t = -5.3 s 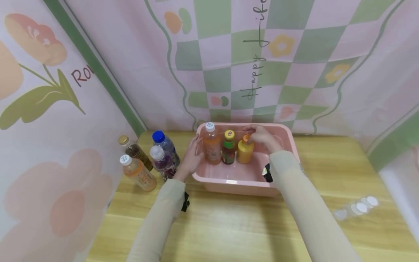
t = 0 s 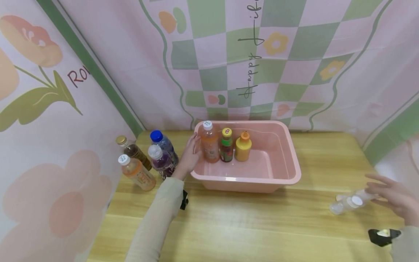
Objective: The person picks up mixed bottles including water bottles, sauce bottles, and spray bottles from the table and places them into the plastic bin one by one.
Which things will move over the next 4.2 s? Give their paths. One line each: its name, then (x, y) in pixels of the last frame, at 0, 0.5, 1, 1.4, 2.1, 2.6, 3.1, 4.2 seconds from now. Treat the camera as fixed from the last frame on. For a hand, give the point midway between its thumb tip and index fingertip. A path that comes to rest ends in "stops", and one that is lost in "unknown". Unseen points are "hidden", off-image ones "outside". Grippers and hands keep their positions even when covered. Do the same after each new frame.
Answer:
small clear bottle with white cap: hidden hidden (348, 164) (334, 155) (298, 138) (271, 134) (262, 137) (256, 143)

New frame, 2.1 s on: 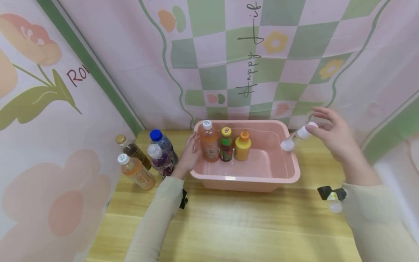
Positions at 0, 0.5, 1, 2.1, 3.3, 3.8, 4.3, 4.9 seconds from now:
small clear bottle with white cap: (297, 137) (271, 133) (262, 136) (256, 142) (254, 150) stops
right hand: (316, 115) (285, 115) (269, 120) (261, 131) (260, 138) (260, 138) (266, 130) (300, 113)

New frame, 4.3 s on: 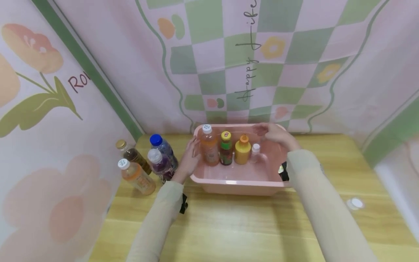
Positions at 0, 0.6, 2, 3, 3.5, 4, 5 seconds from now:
small clear bottle with white cap: (351, 205) (351, 205) (351, 205) (351, 205) (342, 207) (339, 192) (330, 157)
right hand: (265, 133) (298, 116) (355, 165) (349, 186) (347, 189) unknown

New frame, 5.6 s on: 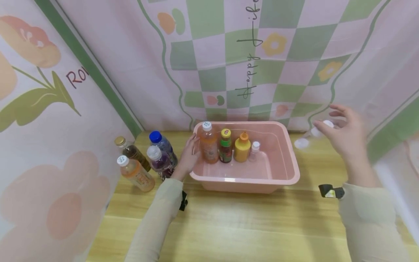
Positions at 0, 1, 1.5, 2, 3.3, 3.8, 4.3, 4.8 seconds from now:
small clear bottle with white cap: (312, 135) (273, 139) (270, 146) (265, 148) (263, 152) stops
right hand: (330, 113) (278, 118) (273, 130) (269, 133) (268, 141) stops

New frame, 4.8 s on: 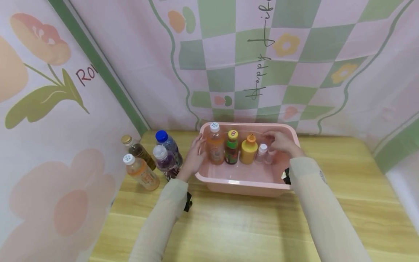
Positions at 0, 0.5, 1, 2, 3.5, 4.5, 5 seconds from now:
right hand: (275, 143) (276, 134) (280, 124) (296, 139) (292, 147) stops

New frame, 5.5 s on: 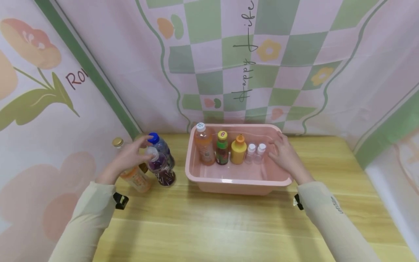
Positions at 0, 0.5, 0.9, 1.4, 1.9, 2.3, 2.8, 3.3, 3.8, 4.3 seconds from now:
purple drink bottle: (161, 167) (161, 167) (161, 166) (164, 161) (162, 148) (163, 141) (167, 128) (181, 122) (199, 133) (204, 145)
left hand: (162, 145) (163, 147) (163, 146) (163, 137) (159, 123) (157, 112) (166, 99) (183, 90) (206, 102) (216, 120)

